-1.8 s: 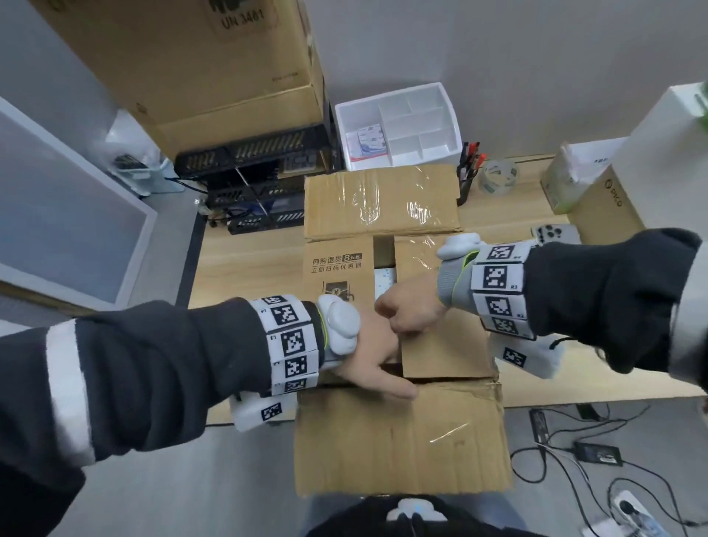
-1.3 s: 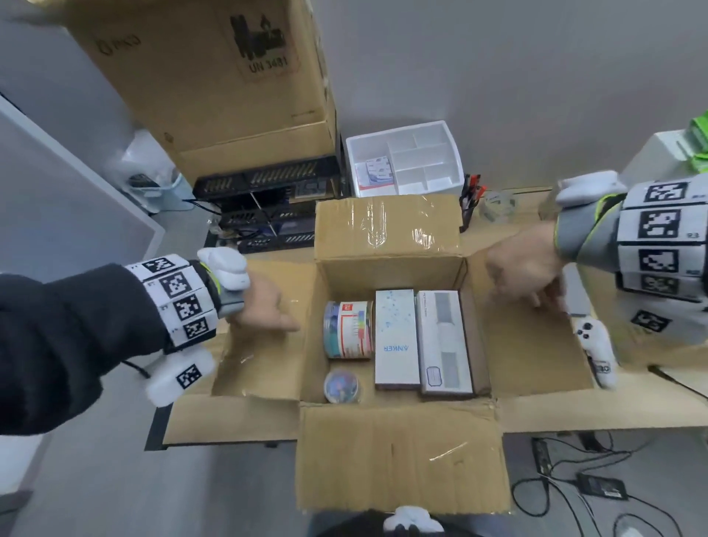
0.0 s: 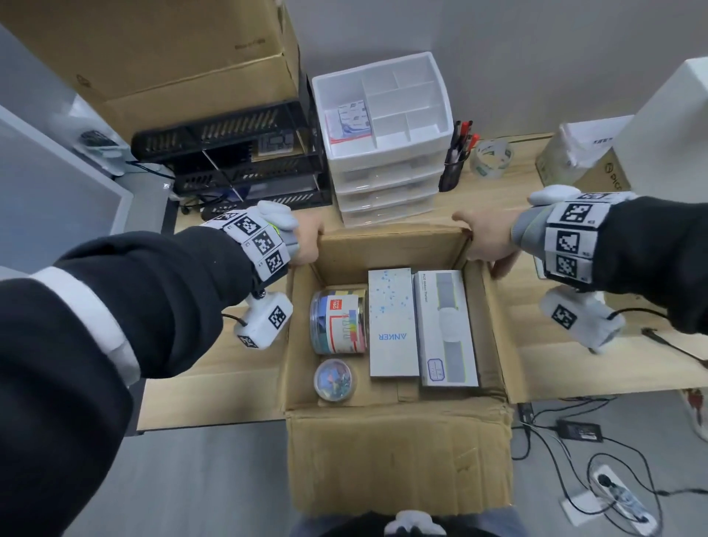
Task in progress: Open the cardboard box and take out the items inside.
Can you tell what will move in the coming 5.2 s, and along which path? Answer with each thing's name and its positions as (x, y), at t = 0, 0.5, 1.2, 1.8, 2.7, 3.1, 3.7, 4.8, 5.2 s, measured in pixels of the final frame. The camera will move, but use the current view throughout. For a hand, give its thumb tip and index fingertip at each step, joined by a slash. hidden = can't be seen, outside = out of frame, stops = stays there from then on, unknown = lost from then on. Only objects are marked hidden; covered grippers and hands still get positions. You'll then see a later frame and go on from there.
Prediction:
brown cardboard box: (396, 332) (399, 317) (394, 319) (402, 322) (391, 322) stops
large clear jar with red label: (338, 322) (338, 322) (338, 322) (335, 308) (321, 211) (229, 189) (239, 238) (232, 218) (232, 218)
small round clear tub of colored clips: (334, 380) (334, 380) (334, 380) (334, 380) (334, 380) (334, 380) (334, 380) (334, 380) (326, 351)
right hand: (476, 252)/(457, 228) (481, 227)/(463, 226) (350, 296)/(355, 265) (343, 345)/(345, 286) (328, 255)/(343, 172) (232, 227)/(248, 190) (228, 206)/(236, 230) (318, 259)/(320, 275) (326, 350)/(336, 348)

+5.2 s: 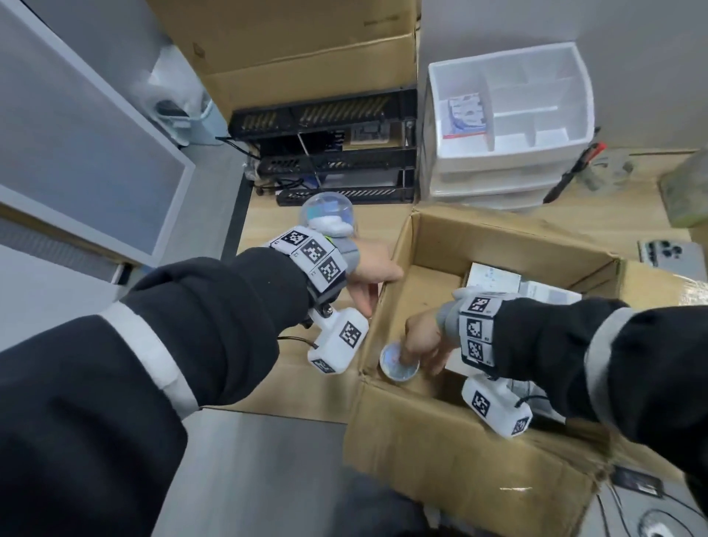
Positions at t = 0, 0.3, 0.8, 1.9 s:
brown cardboard box: (492, 349) (492, 339) (499, 330) (500, 324)
small round clear tub of colored clips: (398, 361) (399, 370) (410, 316) (329, 204)
left hand: (389, 279)/(376, 297) (379, 288)/(375, 308) (378, 293)/(371, 303) (349, 217)/(323, 198)
right hand: (406, 363)/(413, 362) (407, 373)/(406, 358) (418, 315)/(422, 311) (456, 283)/(459, 289)

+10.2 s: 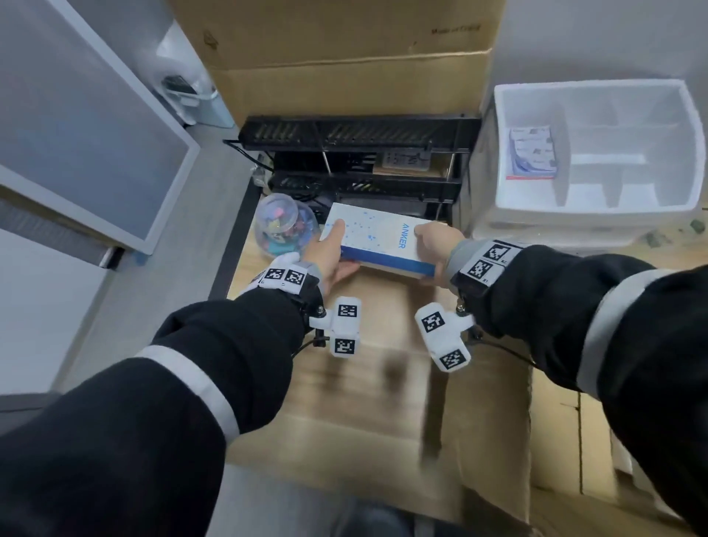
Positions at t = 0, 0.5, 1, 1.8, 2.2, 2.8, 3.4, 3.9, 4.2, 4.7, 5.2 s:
stack of white boxes with grey product picture: outside outside outside outside outside (690, 423) (663, 416) (672, 420) (674, 408) outside outside
left hand: (343, 220)/(342, 234) (357, 245)/(357, 257) (393, 255)/(385, 270) outside/(670, 370) outside/(639, 391) (679, 414)/(663, 415) (681, 396)/(687, 412) outside/(676, 410) outside/(684, 405) outside outside

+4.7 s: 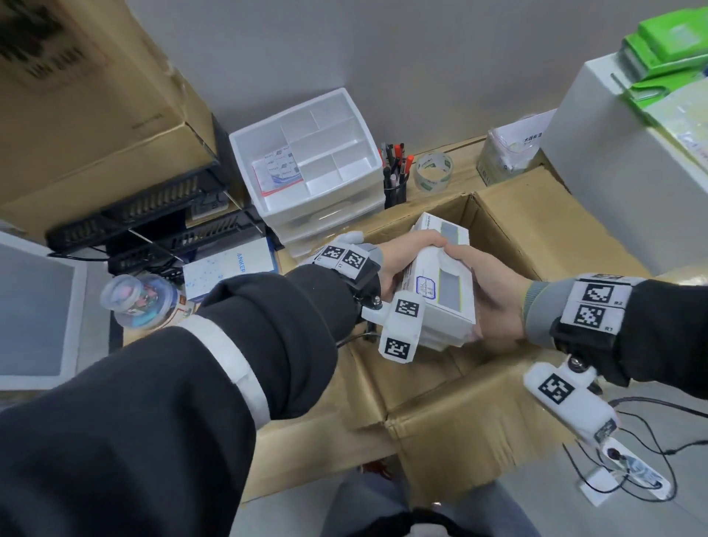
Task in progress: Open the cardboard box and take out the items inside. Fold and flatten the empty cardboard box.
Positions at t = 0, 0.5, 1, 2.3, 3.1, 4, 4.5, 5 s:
stack of white boxes with grey product picture: (440, 282) (417, 284) (285, 285) (209, 308) (208, 303) (195, 310) (207, 318) (207, 318)
left hand: (454, 250)/(447, 271) (386, 200)/(380, 222) (254, 229)/(263, 250) (194, 294)/(207, 306) (196, 307)/(194, 310) (189, 317)/(178, 328) (249, 298)/(242, 318) (352, 285)/(334, 286)
right hand: (435, 256)/(415, 280) (420, 276)/(396, 281) (296, 265)/(299, 278) (237, 280)/(243, 289) (232, 280)/(247, 289) (240, 275)/(265, 272) (288, 226)/(287, 236) (441, 231)/(439, 240)

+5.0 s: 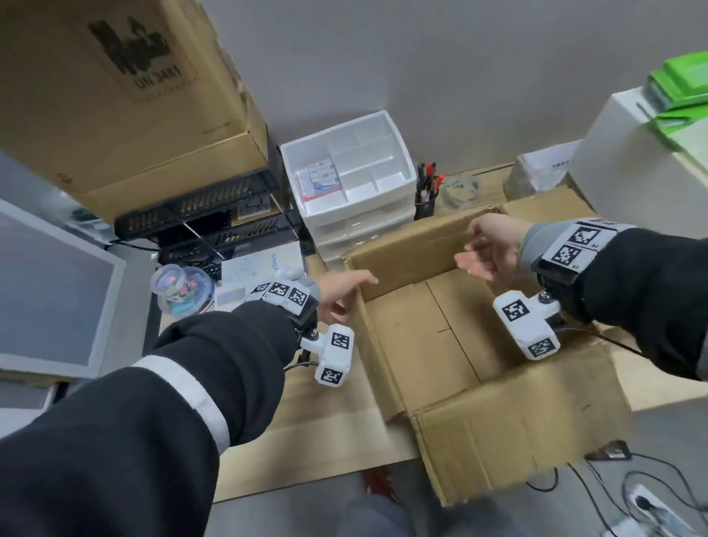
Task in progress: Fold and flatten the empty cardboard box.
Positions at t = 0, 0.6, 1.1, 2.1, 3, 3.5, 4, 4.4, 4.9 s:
brown cardboard box: (470, 327) (469, 322) (491, 325) (500, 319) (505, 312) (491, 294) (483, 287) (461, 280) (448, 252)
left hand: (379, 284)/(360, 286) (362, 296)/(357, 304) (360, 295)/(364, 298) (360, 270)/(364, 278) (351, 260)/(356, 269) (338, 247)/(341, 254) (336, 229)/(336, 240) (325, 221)/(328, 237) (345, 143)/(324, 175)
right hand: (467, 238)/(465, 246) (463, 253)/(462, 264) (413, 288)/(419, 305) (402, 284)/(420, 291) (401, 282)/(404, 282) (382, 272)/(391, 280) (369, 218)/(383, 227) (338, 303)/(364, 292) (412, 233)/(409, 223)

